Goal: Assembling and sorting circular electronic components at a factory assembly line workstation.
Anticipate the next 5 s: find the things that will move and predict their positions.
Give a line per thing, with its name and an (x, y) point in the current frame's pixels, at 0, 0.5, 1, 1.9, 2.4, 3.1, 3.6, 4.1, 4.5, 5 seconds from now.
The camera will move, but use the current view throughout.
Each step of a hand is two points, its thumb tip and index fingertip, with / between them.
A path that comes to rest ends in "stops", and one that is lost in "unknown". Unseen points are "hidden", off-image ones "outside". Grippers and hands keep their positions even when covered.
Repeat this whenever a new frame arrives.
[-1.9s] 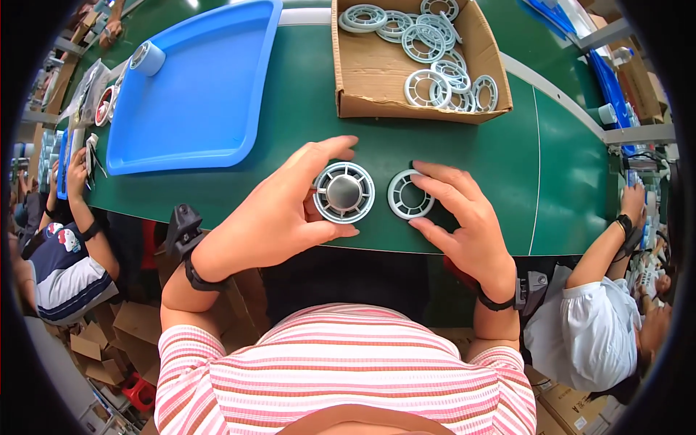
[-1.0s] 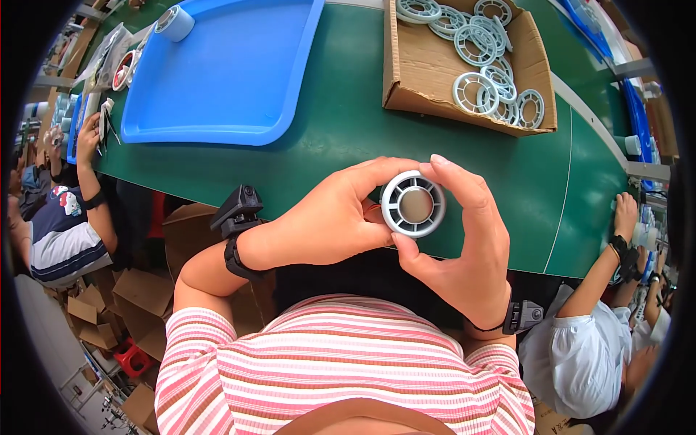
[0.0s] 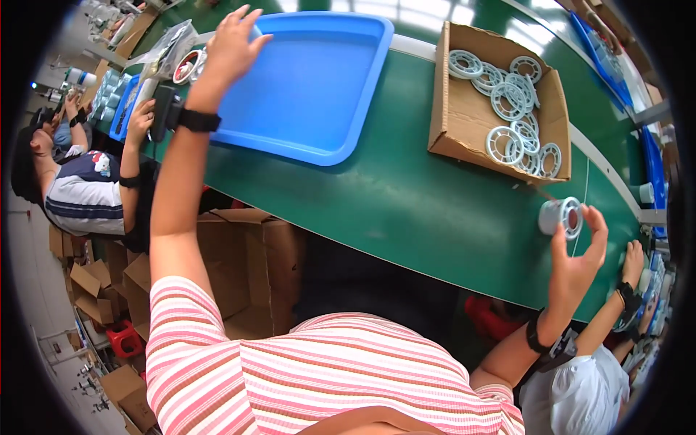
light blue cylindrical housing with metal disc: (280, 59) (386, 163) (415, 211) (451, 206) (452, 222) (441, 218) (450, 218) (623, 239) (623, 239) hidden
light blue spoked ring cover: (509, 102) (509, 102) (503, 111) (487, 218) (449, 229) (441, 233) (442, 228) (588, 219) hidden hidden
left hand: (259, 34)/(256, 12) (381, 177)/(389, 125) (385, 225)/(420, 179) (414, 237)/(436, 180) (431, 254)/(459, 199) (427, 251)/(455, 207) (434, 231)/(444, 201) (324, 152)/(318, 117) (311, 154)/(321, 133) (316, 162)/(321, 140)
right hand: (558, 230)/(587, 207) (518, 91)/(516, 78) (503, 94)/(496, 84) (482, 241)/(490, 210) (443, 255)/(466, 202) (433, 252)/(454, 208) (428, 250)/(444, 208) (546, 237)/(572, 216) (502, 204)/(526, 163) (514, 217)/(527, 182)

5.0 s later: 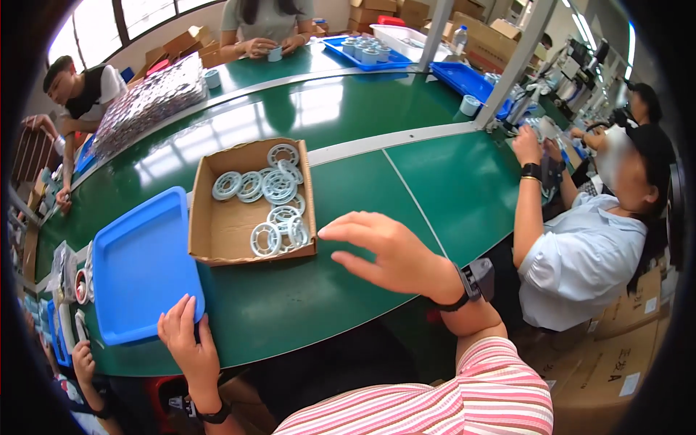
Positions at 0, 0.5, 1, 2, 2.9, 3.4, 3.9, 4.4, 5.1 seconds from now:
left hand: (198, 321)/(189, 304) (189, 336)/(179, 322) (265, 398)/(265, 397) (273, 416)/(287, 415) (195, 413)/(192, 427) (95, 144)/(89, 138) (109, 134)/(112, 117) (109, 133)/(109, 128) (102, 122)/(104, 123)
right hand: (335, 257)/(318, 230) (341, 246)/(337, 233) (366, 271)/(351, 245) (357, 287)/(346, 261) (354, 284)/(343, 261) (385, 264)/(373, 250) (389, 266)/(378, 253) unknown

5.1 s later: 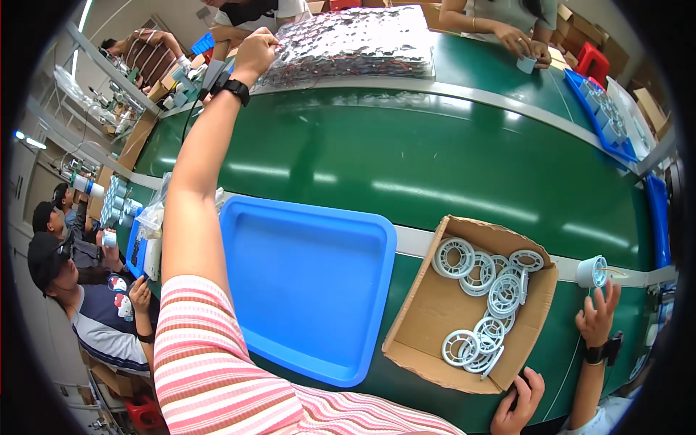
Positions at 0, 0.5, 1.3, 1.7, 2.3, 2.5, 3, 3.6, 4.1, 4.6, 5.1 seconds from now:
light blue cylindrical housing with yellow wire: (592, 272) (592, 272) (592, 272) (594, 267) (508, 403) (476, 406) (475, 416) stops
bunch of spiked metal discs with wires: hidden (325, 170) (445, 408) (444, 377) (441, 397) stops
spiked metal disc with wires: hidden hidden hidden hidden (442, 388) (440, 388) (436, 387) outside outside outside (438, 433)
left hand: (279, 43)/(280, 44) (304, 144)/(317, 135) (441, 400)/(451, 398) (422, 369)/(427, 359) (424, 427)/(432, 429) (439, 401)/(446, 396) (433, 386)/(436, 375) outside (388, 434)/outside outside (427, 433)/(434, 423)
right hand: (512, 384)/(516, 370) (512, 384)/(516, 370) (512, 359)/(515, 347) (588, 269)/(601, 247) (503, 401)/(513, 397) (463, 412)/(470, 411) (468, 420)/(490, 418) outside/(439, 417) outside/(444, 415) outside/(441, 427) (463, 417)/(491, 402)

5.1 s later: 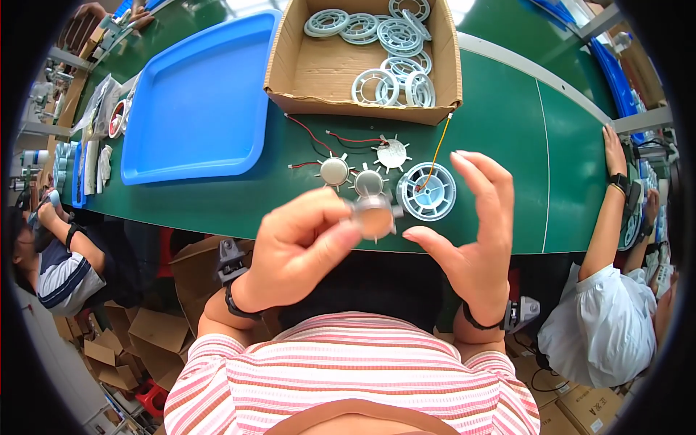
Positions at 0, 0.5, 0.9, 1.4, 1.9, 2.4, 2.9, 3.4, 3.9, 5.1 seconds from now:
light blue cylindrical housing with yellow wire: (426, 191) (421, 194) (427, 203) (422, 202) (423, 202) (433, 205) (433, 205) (423, 208) (426, 215) (551, 166)
spiked metal disc with wires: (373, 219) (360, 126) (363, 132) (374, 140) (365, 135) (428, 211) (437, 198) (427, 205) (426, 207) (559, 153)
left hand: (362, 235)/(369, 219) (365, 156)/(387, 136) (376, 144)/(398, 155) (377, 163)/(386, 163) (354, 159)/(362, 151) (388, 216)/(415, 202) (387, 191)/(401, 178) (390, 212)/(390, 207) (392, 218)/(390, 210) (332, 169)/(333, 147)
right hand: (417, 218)/(444, 167) (405, 217)/(412, 172) (410, 217)/(417, 173) (398, 226)/(407, 179) (404, 231)/(412, 188) (418, 237)/(434, 197) (441, 225)/(449, 193) (439, 234)/(434, 202) (438, 241)/(433, 207) (462, 184)/(464, 160)

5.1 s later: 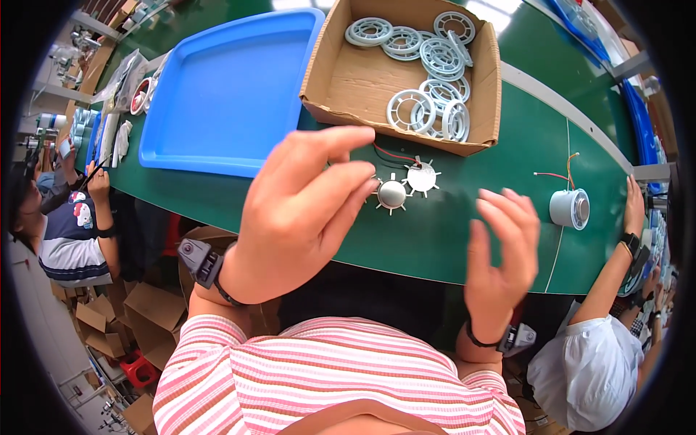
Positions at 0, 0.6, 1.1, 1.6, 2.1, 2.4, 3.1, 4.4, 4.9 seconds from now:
left hand: (366, 191)/(372, 171) (292, 51)/(275, 53) (283, 162)/(269, 138) (271, 153)/(266, 133) (423, 266)/(415, 256) (436, 271)/(416, 264) (444, 267)/(426, 261) (444, 267)/(431, 260) (445, 267)/(434, 259)
right hand: (486, 222)/(492, 200) (425, 237)/(425, 217) (425, 238)/(427, 222) (420, 237)/(422, 222) (420, 236)/(432, 239) (421, 232)/(441, 242) (433, 229)/(450, 239) stops

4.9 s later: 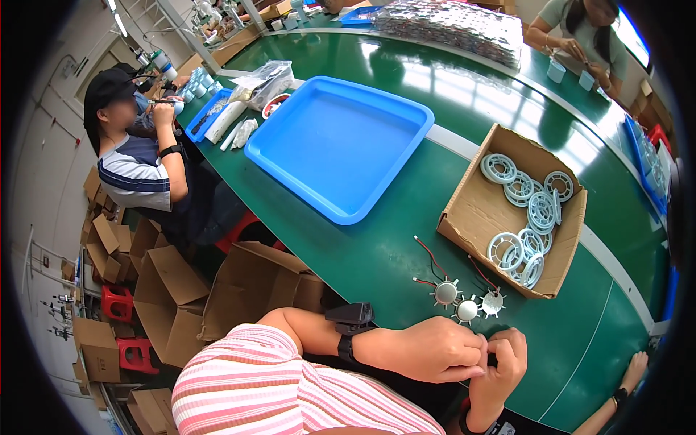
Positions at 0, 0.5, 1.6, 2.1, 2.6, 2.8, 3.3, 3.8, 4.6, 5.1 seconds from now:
small cardboard box of plastic rings: (514, 210) (514, 210) (514, 210) (514, 210) (492, 177) (503, 166) (611, 241) outside outside outside
left hand: (476, 374)/(470, 366) (466, 373)/(459, 362) (471, 374)/(463, 360) (447, 373)/(429, 361) (453, 154)/(433, 158) (454, 126)/(451, 129) (591, 165)/(591, 180) outside outside outside
right hand: (480, 341)/(489, 353) (473, 337)/(484, 349) (473, 336)/(486, 350) (484, 344)/(490, 359) (528, 365)/(518, 380) (523, 369)/(514, 382) (533, 363)/(522, 372) outside outside outside

